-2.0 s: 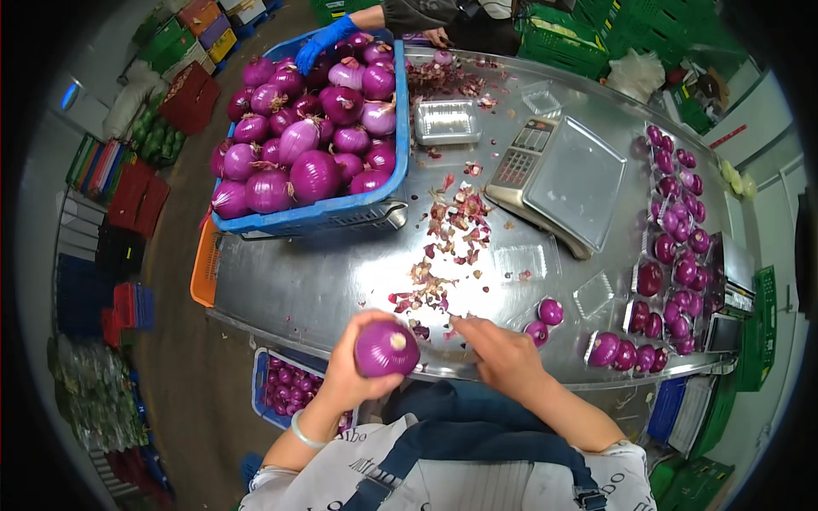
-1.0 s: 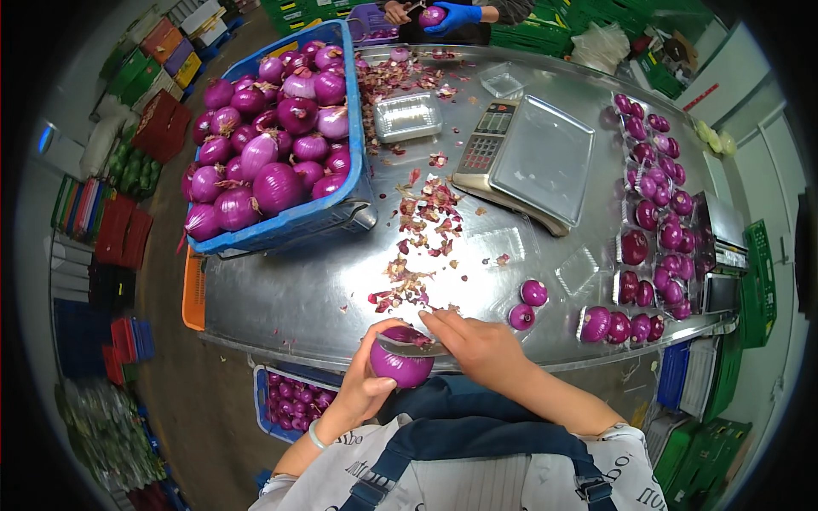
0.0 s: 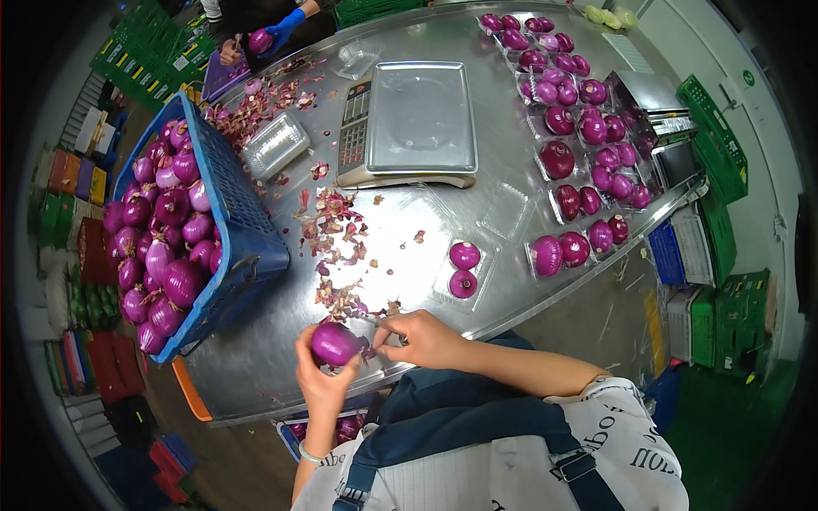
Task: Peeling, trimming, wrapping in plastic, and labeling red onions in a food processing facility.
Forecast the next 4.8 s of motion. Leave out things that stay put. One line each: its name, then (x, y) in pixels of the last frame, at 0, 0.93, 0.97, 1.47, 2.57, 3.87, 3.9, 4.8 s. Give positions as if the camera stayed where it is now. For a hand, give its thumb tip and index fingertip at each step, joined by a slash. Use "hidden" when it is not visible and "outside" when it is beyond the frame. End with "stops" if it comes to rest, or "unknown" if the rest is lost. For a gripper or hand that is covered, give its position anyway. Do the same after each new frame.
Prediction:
paring knife: (390, 340) (510, 275) (507, 274) hidden hidden hidden hidden (489, 246)
red onion: (334, 345) (491, 279) (488, 278) (480, 271) (469, 276) (597, 214) (597, 215) hidden
clear tray with small red onions: (464, 270) (467, 270) (467, 269) (469, 268) (463, 265) (588, 208) stops
left hand: (356, 356)/(318, 327) (459, 269)/(455, 249) (460, 266)/(456, 246) (459, 296)/(465, 270) (448, 261)/(440, 241) (565, 229)/(564, 210) (565, 231)/(564, 210) (127, 274)/(109, 271)
right hand: (389, 353)/(371, 335) (487, 286)/(499, 280) (483, 284)/(495, 279) (471, 274)/(490, 264) (468, 277)/(490, 265) (611, 215)/(610, 210) (611, 217)/(610, 210) (478, 268)/(478, 248)

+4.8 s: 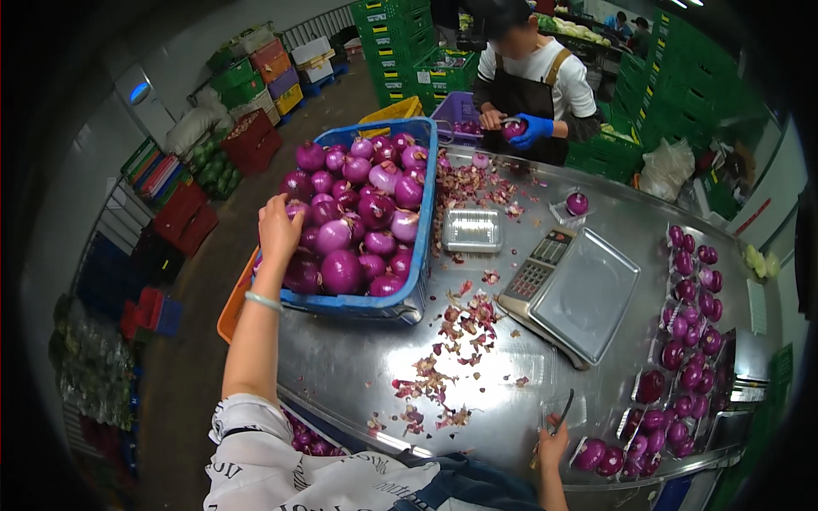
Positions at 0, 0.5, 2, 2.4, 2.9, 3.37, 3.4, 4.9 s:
paring knife: (560, 419) hidden (439, 438) (440, 461) (443, 462) (423, 455) (421, 455) (617, 353)
red onion: (297, 212) (315, 212) (418, 429) (407, 422) (407, 439) (374, 419) (375, 422) (581, 325)
left hand: (299, 213)/(286, 194) (305, 214)/(315, 197) (400, 434)/(426, 411) (391, 423)/(410, 402) (384, 429)/(421, 428) (379, 444)/(359, 395) (384, 447)/(358, 397) (381, 228)/(387, 196)
right hand: (540, 429)/(551, 415) (514, 419)/(516, 404) (419, 452)/(432, 421) (466, 452)/(457, 431) (462, 451)/(450, 429) (451, 458)/(438, 429) (448, 457)/(434, 428) (595, 360)/(611, 349)

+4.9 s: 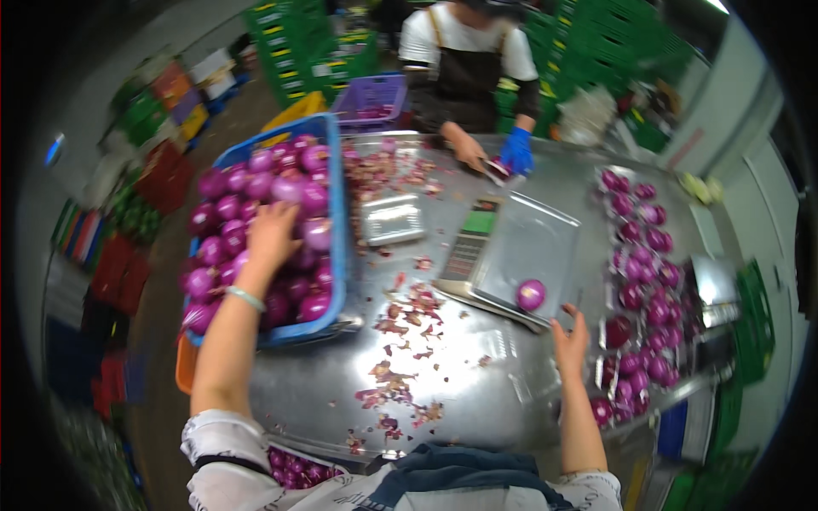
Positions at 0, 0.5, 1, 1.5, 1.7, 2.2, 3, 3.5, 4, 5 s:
paring knife: (575, 310) (478, 376) (429, 441) (421, 437) (409, 440) (378, 457) (383, 464) (380, 464) (384, 457) (394, 438)
large red onion: hidden (345, 355) (386, 424) (383, 444) (367, 451) (332, 451) (356, 466) (347, 466) (333, 477) (354, 471)
left hand: (296, 243)/(295, 207) (333, 365)/(349, 328) (376, 439)/(386, 393) (376, 461)/(380, 414) (365, 471)/(359, 420) (364, 473)/(316, 425) (361, 489)/(348, 437) (388, 480)/(329, 451) (377, 480)/(309, 480) (386, 465)/(339, 483)
right hand: (554, 323)/(568, 308) (480, 388)/(479, 368) (458, 430)/(439, 411) (437, 432)/(421, 411) (427, 435)/(409, 414) (409, 445)/(381, 425) (415, 442)/(387, 423) (409, 449)/(382, 429) (430, 448)/(410, 423) (373, 472)/(371, 448)

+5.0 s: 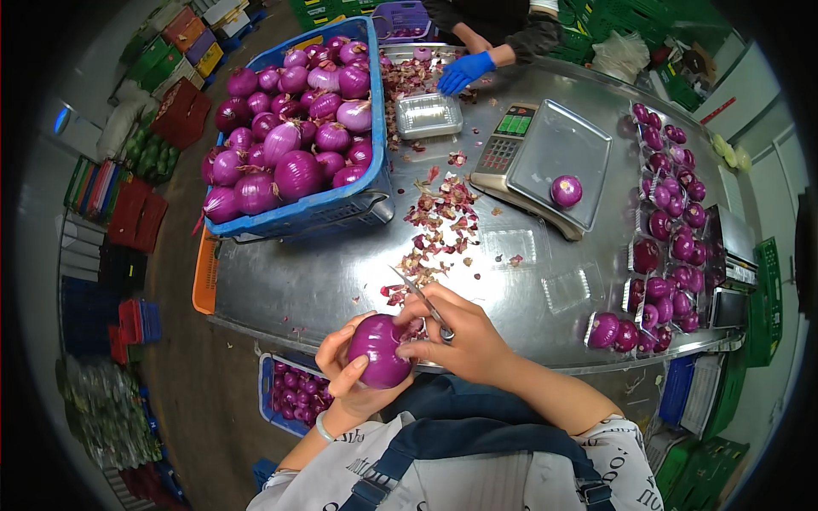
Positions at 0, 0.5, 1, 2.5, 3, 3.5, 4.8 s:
paring knife: (431, 308) (410, 335) (436, 331) (592, 216) (598, 208) (584, 210) hidden
red onion: (566, 190) (566, 190) (566, 190) (566, 190) (566, 190) (566, 194) (563, 285)
large red onion: (381, 351) (377, 312) (399, 325) (524, 194) (530, 179) (533, 182) (533, 297)
clear plastic tray: (566, 290) (566, 290) (566, 290) (566, 290) (566, 290) (566, 290) (545, 292)
left hand: (415, 353)/(364, 361) (348, 331)/(380, 299) (398, 353)/(387, 293) (529, 215)/(515, 169) (509, 202)/(484, 165) (538, 210)/(539, 169) (524, 313)/(518, 293)
right hand: (404, 352)/(403, 322) (406, 352)/(412, 325) (465, 332)/(448, 304) (571, 238)/(577, 221) (577, 231)/(591, 209) (556, 220)/(582, 197) (552, 295)/(568, 289)

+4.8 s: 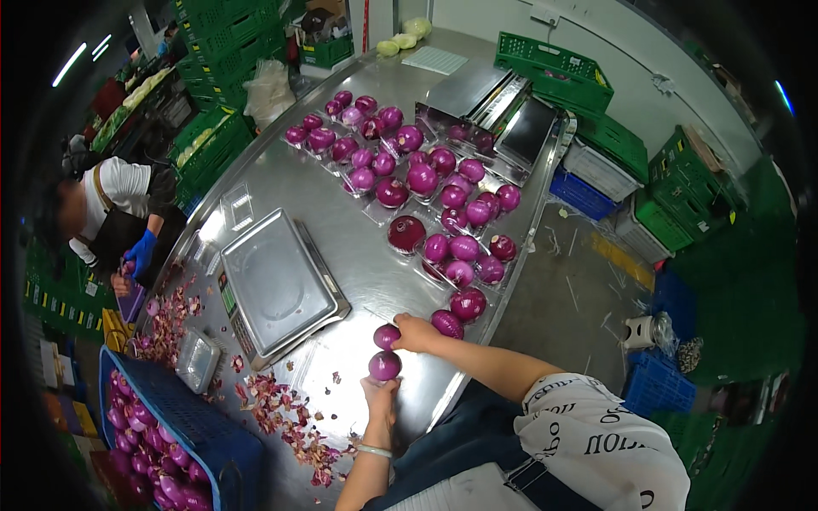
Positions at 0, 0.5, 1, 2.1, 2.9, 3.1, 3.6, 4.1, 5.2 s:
paring knife: hidden hidden (392, 364) hidden (425, 274) (425, 274) (425, 274) (425, 274) hidden
red onion: (386, 337) (334, 397) (390, 395) (582, 195) (500, 96) (473, 89) (463, 88) (463, 88) (489, 98)
large red onion: (385, 367) (318, 425) (369, 428) (569, 190) (495, 103) (469, 97) (457, 92) (457, 92) (485, 102)
clear plastic tray: (386, 353) (327, 412) (380, 413) (581, 193) (501, 96) (476, 90) (465, 86) (465, 86) (491, 94)
left hand: (395, 381)/(376, 375) (341, 447)/(304, 424) (407, 398)/(384, 361) (561, 218)/(557, 204) (503, 128)/(477, 117) (477, 114)/(453, 106) (457, 114)/(441, 114) (474, 125)/(477, 131) (456, 97)/(470, 111)
right hand: (392, 348)/(398, 325) (403, 388)/(400, 367) (402, 377)/(392, 370) (600, 197)/(596, 186) (512, 93)/(497, 84) (488, 89)/(474, 83) (481, 93)/(474, 89) (506, 96)/(510, 98) (480, 77)/(485, 96)

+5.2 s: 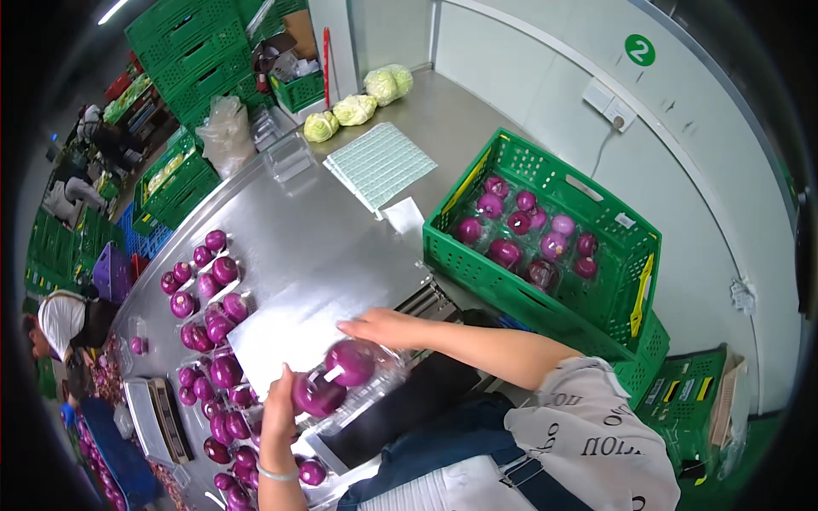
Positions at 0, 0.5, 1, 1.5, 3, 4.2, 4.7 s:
red onion: (350, 363) (408, 396) (445, 413) (475, 480) hidden hidden hidden
large red onion: (318, 392) (383, 421) (408, 425) (425, 472) hidden hidden hidden
clear plastic tray: (335, 379) (395, 412) (427, 421) (451, 477) hidden hidden hidden
sheet of plastic wrap: (351, 379) (392, 407) (426, 417) (451, 467) hidden hidden hidden
left hand: (283, 360)/(310, 376) (348, 423)/(345, 428) (351, 418)/(348, 417) (450, 444)/(449, 434) (456, 359)/(457, 356) (202, 325)/(205, 329) (199, 314)/(202, 318)
right hand: (344, 326)/(360, 342) (423, 376)/(429, 368) (494, 383)/(497, 381) (429, 446)/(415, 447) (610, 263)/(626, 259) (238, 303)/(240, 296) (239, 267)/(243, 268)

